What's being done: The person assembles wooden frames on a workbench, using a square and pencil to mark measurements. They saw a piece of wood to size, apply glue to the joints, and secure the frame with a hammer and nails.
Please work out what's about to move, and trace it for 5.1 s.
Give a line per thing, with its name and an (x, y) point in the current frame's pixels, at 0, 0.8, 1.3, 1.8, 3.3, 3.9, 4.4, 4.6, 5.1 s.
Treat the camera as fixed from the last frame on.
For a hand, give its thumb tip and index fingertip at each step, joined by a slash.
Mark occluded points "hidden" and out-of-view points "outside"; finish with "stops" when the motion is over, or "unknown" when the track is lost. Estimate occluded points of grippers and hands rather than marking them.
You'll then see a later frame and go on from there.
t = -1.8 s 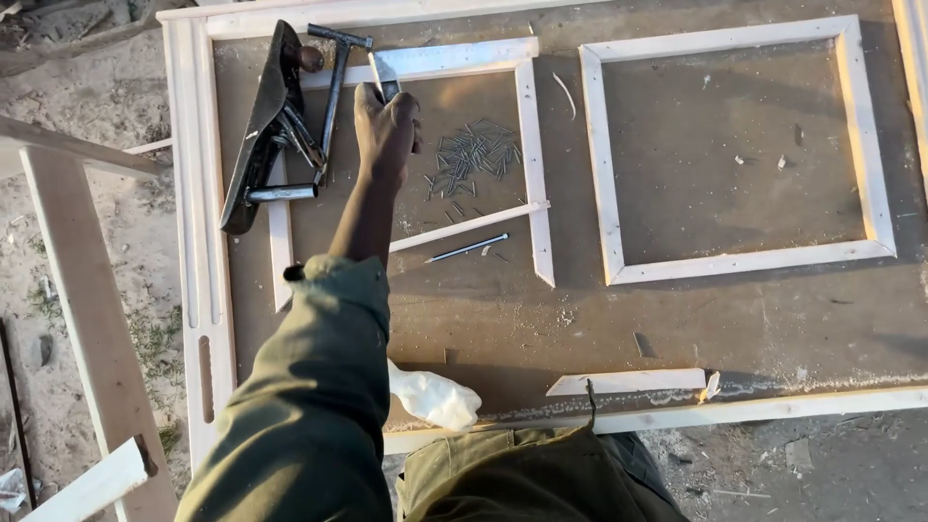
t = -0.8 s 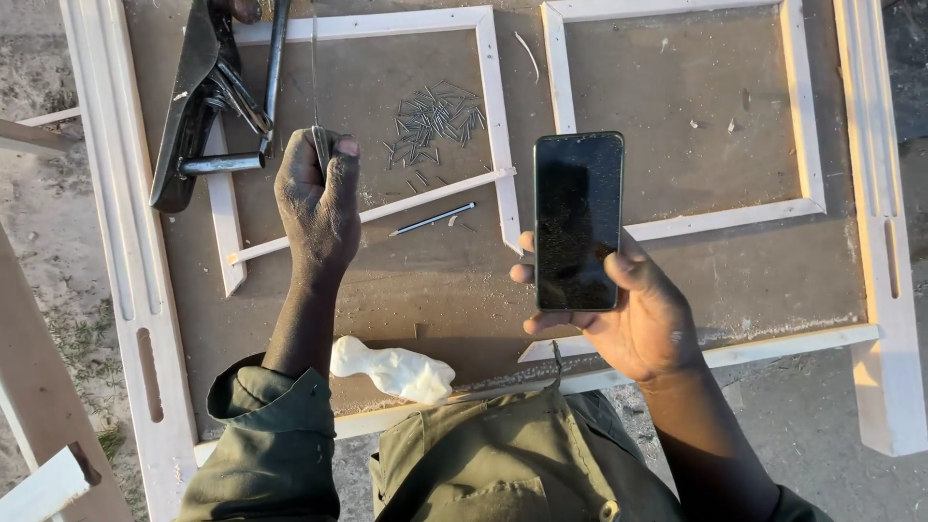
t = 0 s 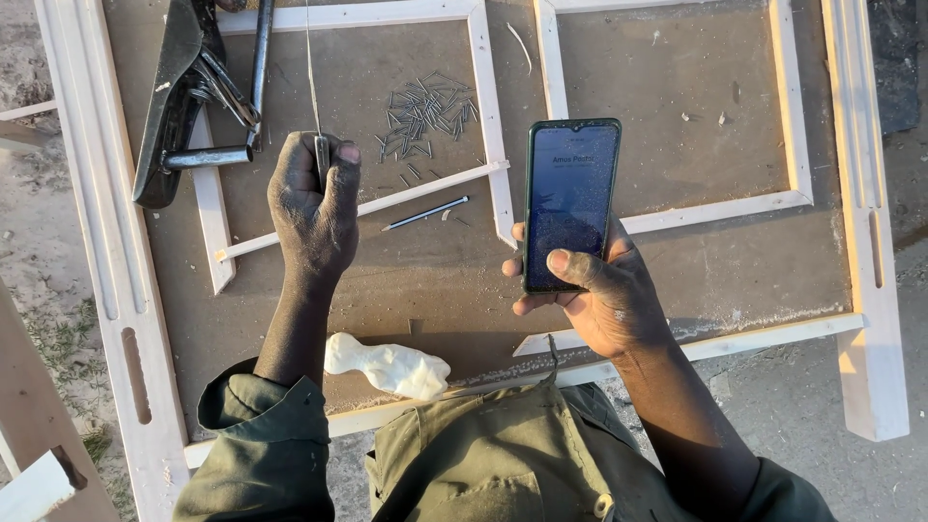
metal try square: (313, 101) (372, 119) (389, 137) (368, 131) (460, 101) (447, 65) (471, 111) stops
black smartphone: (570, 206) (595, 177) (628, 146) stops
pencil: (428, 213) (428, 213) (428, 213) hidden hidden (569, 130) (596, 125) (578, 127) (568, 114)
left hand: (347, 148)/(344, 168) (411, 193)/(386, 190) (433, 225)/(410, 211) (421, 224)/(398, 210) (464, 200)/(471, 182) (454, 210)/(460, 196) (477, 204)/(484, 180) stops
right hand: (552, 259)/(539, 212) (638, 166)/(576, 178) (646, 146)/(648, 156) (439, 222)/(442, 230) (514, 197)/(514, 211) (553, 176)/(546, 166) (558, 169)/(540, 176) (542, 175)/(529, 170) (527, 167)/(514, 157)

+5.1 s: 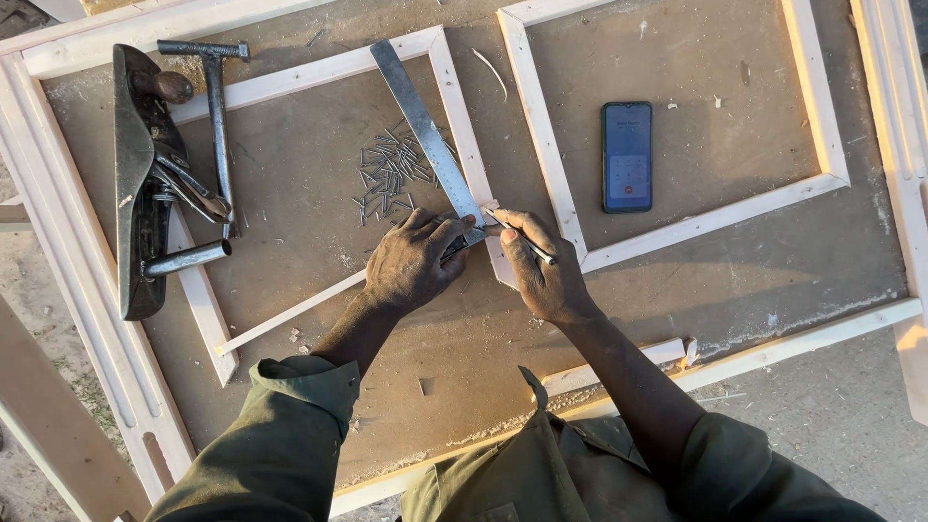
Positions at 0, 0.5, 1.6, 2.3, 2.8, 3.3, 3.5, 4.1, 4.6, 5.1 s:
metal try square: (439, 157) (442, 156) (499, 160) (425, 140) (436, 147) (452, 156) (465, 157) (458, 163) (460, 160) (464, 168)
black smartphone: (628, 157) (628, 157) (628, 157) (628, 157) (626, 159) (729, 454) (744, 498) (730, 388) (682, 307) (674, 50)
pencil: (522, 238) (533, 228) (524, 228) (664, 155) (652, 136) hidden hidden hidden hidden (715, 110)
left hand: (466, 253)/(465, 230) (467, 252)/(469, 227) (399, 192)/(393, 185) (364, 202)/(374, 202) (367, 205)/(377, 203) (373, 208)/(382, 212) (379, 204)/(385, 205) (383, 203)/(390, 202) (379, 209)/(387, 222) (383, 202)/(395, 221)
right hand: (507, 228)/(493, 213) (508, 220)/(495, 218) (490, 227)/(491, 219) (633, 159)/(666, 172) (611, 154)/(638, 156) (731, 413)/(712, 414) (719, 398)/(690, 401) (836, 333)/(689, 312) (674, 286)/(650, 289) (675, 45)/(687, 59)

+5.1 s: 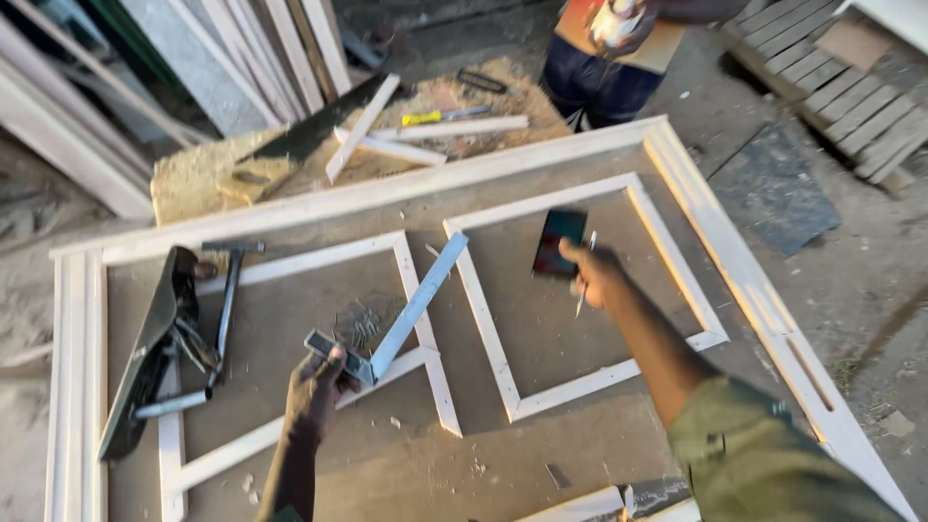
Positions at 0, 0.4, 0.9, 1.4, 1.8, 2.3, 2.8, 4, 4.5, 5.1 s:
metal try square: (406, 322) (417, 330) (450, 346) (426, 345) (422, 345) (426, 347) (427, 338) (433, 341) (433, 340) (472, 345)
black smartphone: (560, 244) (554, 205) stops
pencil: (584, 283) (600, 200) (536, 350) (450, 354) (457, 360) (460, 354) (471, 312) (462, 334) (466, 332) (507, 354)
pale mitred wooden strip: (284, 426) (284, 426) (284, 426) (311, 416) (312, 413) (315, 413) (313, 413) (312, 415) (312, 414) (314, 400)
left hand: (340, 347)/(349, 363) (354, 339)/(357, 350) (394, 320)/(386, 317) (385, 325)/(382, 312) (387, 313)/(386, 310) (393, 320)/(392, 314) (392, 321)/(390, 314) (393, 325)/(392, 317) (393, 323)/(391, 317) (383, 338)/(376, 331)
right hand: (558, 241)/(571, 249) (578, 201)/(588, 205) (508, 344)/(511, 339) (428, 343)/(429, 332) (434, 347)/(441, 342) (433, 342)/(446, 350) (437, 290)/(432, 307) (439, 305)/(435, 315) (441, 301)/(437, 318) (464, 359)/(479, 344)

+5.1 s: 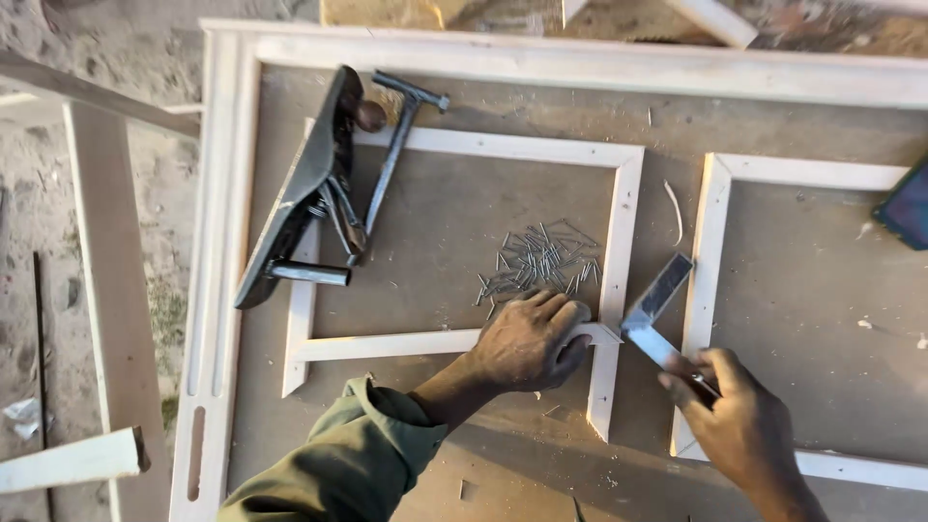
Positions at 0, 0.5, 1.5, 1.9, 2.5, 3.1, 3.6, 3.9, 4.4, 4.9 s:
metal try square: (663, 352) (726, 380) (724, 368) stops
pencil: (705, 384) hidden hidden hidden hidden (768, 365) stops
pale mitred wooden strip: (457, 341) (403, 458) outside outside outside outside outside outside outside outside
left hand: (586, 338)/(577, 320) (560, 469)/(562, 451) outside outside outside outside outside outside outside outside
right hand: (661, 384)/(687, 370) (728, 432)/(747, 408) outside (151, 521)/(140, 491) (101, 489)/(132, 482) outside outside outside outside outside

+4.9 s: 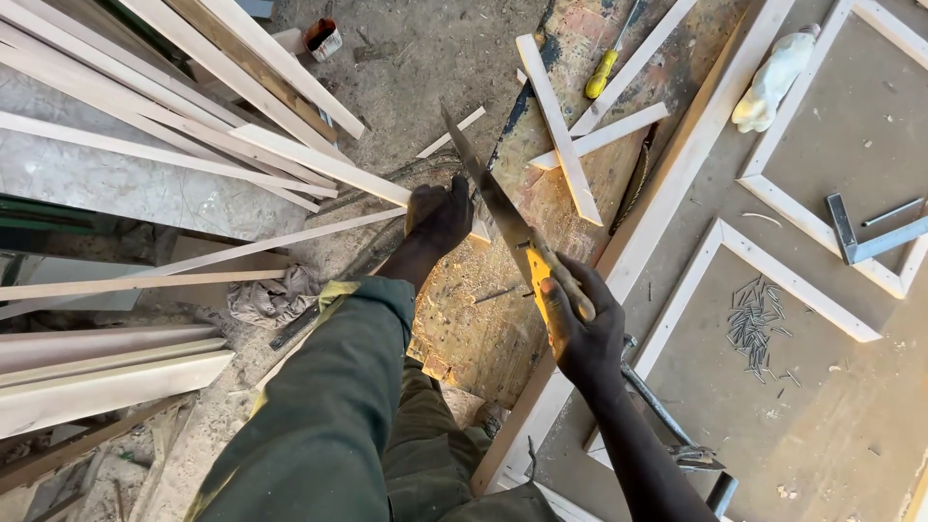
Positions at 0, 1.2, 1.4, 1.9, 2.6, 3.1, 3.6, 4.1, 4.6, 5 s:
pale mitred wooden strip: (360, 178) (369, 176) (363, 174) (364, 170) (353, 184) (344, 137) (359, 166) (350, 177) (350, 166) (351, 185)
hand saw with yellow wooden handle: (519, 236) (565, 302) (554, 283) (536, 258) (516, 263) (517, 249) (525, 220) (513, 246) (520, 238) (512, 241)
left hand: (469, 203)/(460, 182) (467, 192)/(460, 184) (462, 194)/(449, 178) (467, 186)/(443, 175) (396, 186)/(429, 191) (398, 160)/(415, 178) (400, 155)/(422, 170) (392, 171)/(419, 183) (389, 157)/(415, 171) (401, 166)/(427, 177)
right hand: (540, 275)/(553, 255) (616, 363)/(608, 348) (610, 350)/(608, 335) (575, 324)/(576, 319) (560, 323)/(561, 315) (564, 298)/(566, 297) (570, 273)/(575, 257) (557, 297)/(557, 283) (558, 280)/(557, 276) (557, 296)/(562, 278)

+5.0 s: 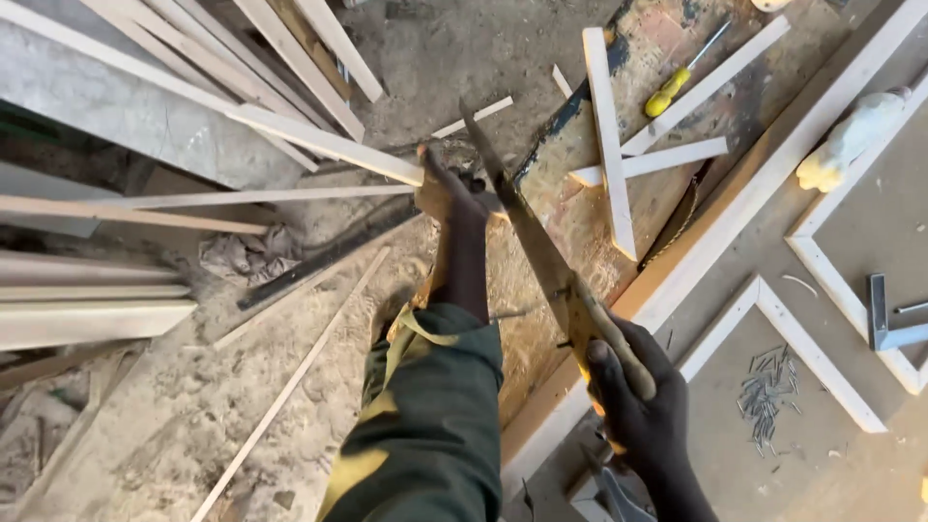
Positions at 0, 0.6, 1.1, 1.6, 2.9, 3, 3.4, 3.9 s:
pale mitred wooden strip: (365, 157) (371, 147) (368, 140) (366, 136) (369, 136) (359, 146) (363, 150) (352, 147)
hand saw with yellow wooden handle: (548, 264) (579, 302) (589, 334) (541, 242) (546, 231) (577, 320) (497, 179) (524, 216)
right hand: (598, 346)/(600, 321) (634, 361)/(621, 333) (577, 301)/(580, 278) (563, 223)/(564, 220) (575, 299)/(576, 273) (570, 333)/(568, 300) (539, 221)/(551, 205) (558, 276)/(559, 254)

